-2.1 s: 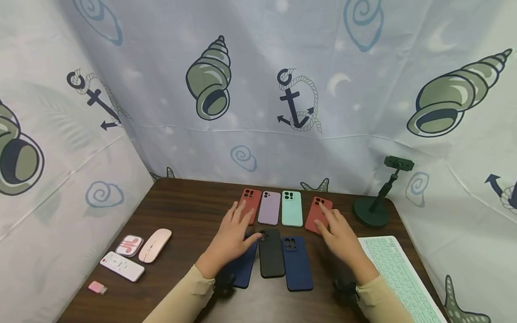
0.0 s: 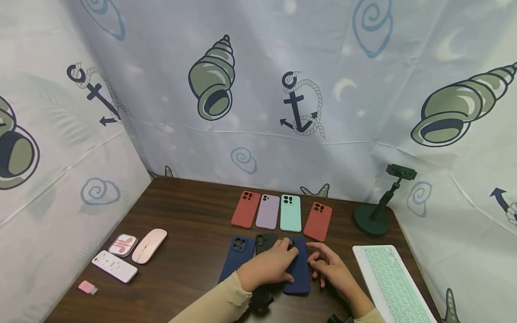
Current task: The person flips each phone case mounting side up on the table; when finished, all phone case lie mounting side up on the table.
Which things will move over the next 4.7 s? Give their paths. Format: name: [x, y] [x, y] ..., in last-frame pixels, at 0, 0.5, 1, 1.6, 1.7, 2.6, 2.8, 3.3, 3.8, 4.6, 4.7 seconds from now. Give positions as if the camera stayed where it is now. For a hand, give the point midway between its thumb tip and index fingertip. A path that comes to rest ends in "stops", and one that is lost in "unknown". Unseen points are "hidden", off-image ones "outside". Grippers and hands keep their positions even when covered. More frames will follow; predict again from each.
black phone case: [266, 246] [266, 246] [266, 246] [266, 246] [266, 246] [266, 246] [266, 246] [266, 246] [266, 246] [271, 258] [271, 258]
left hand: [291, 267] [301, 254] [300, 251] [292, 253] [291, 252] [287, 256] [289, 253] [283, 247] [267, 241] [261, 249] [261, 249]
right hand: [301, 252] [300, 250] [298, 250] [297, 256] [299, 255] [305, 250] [305, 250] [290, 243] [273, 247] stops

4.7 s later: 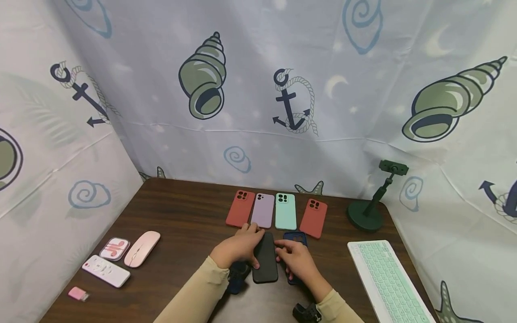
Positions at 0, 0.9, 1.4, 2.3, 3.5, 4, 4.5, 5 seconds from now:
left hand: [257, 248] [260, 245] [262, 244] [267, 235] [250, 238] [254, 245] [253, 243] [237, 234]
right hand: [268, 245] [269, 242] [270, 240] [267, 242] [265, 249] [269, 245] [267, 243] [245, 244]

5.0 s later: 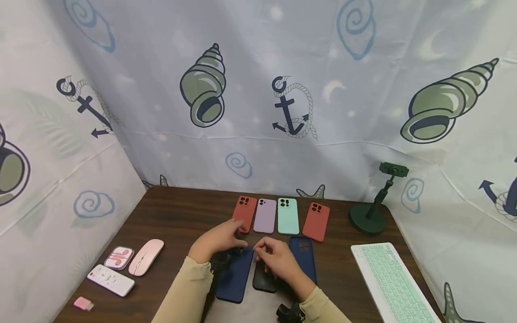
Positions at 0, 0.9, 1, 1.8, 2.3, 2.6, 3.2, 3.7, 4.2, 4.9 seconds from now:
navy blue phone case: [236, 274] [236, 272] [236, 272] [236, 268] [237, 264] [237, 264] [236, 262] [233, 260] [232, 262] [238, 266]
left hand: [239, 239] [230, 248] [230, 248] [235, 245] [240, 244] [242, 243] [242, 240] [236, 235] [228, 236] [227, 239]
right hand: [248, 249] [246, 257] [245, 258] [247, 253] [246, 252] [245, 252] [243, 252] [241, 259] [241, 259] [244, 257]

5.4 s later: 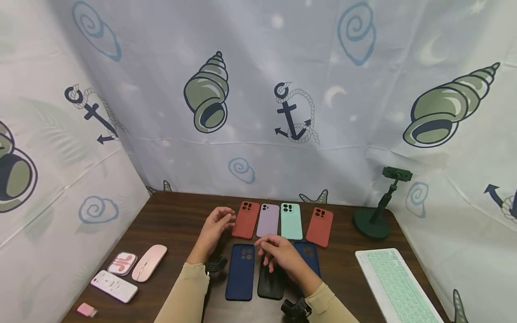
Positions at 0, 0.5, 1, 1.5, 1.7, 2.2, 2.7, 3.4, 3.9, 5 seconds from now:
left hand: [225, 213] [222, 214] [225, 216] [231, 219] [231, 219] [233, 220] [236, 221] [239, 222] [235, 219] [225, 216]
right hand: [251, 243] [248, 218] [249, 212] [247, 214] [247, 213] [247, 214] [245, 215] [244, 215] [241, 219] [239, 222]

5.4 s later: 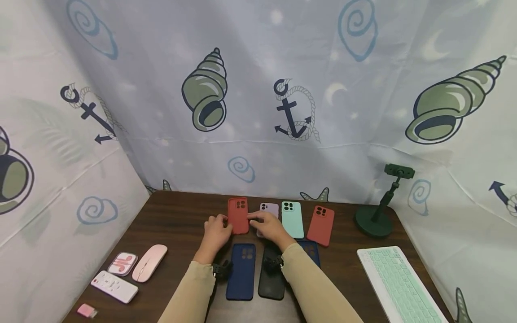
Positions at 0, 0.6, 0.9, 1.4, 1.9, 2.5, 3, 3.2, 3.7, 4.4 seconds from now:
left hand: [224, 222] [244, 214] [254, 215] [260, 223] [260, 223] [261, 224] [262, 221] [261, 220] [257, 218] [250, 217]
right hand: [242, 220] [263, 210] [272, 216] [265, 222] [266, 218] [268, 217] [266, 216] [264, 216] [263, 225] [261, 228]

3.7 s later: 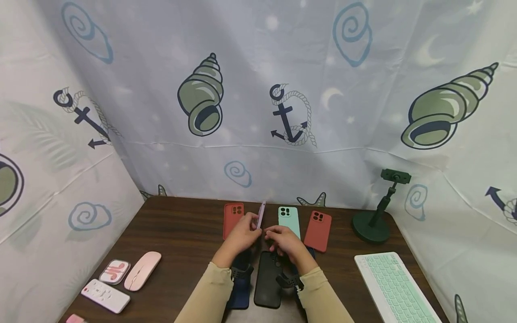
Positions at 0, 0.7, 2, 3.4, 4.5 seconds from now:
left hand: [253, 223] [247, 222] [249, 224] [278, 230] [280, 232]
right hand: [259, 231] [258, 233] [264, 228] [290, 224] [290, 222]

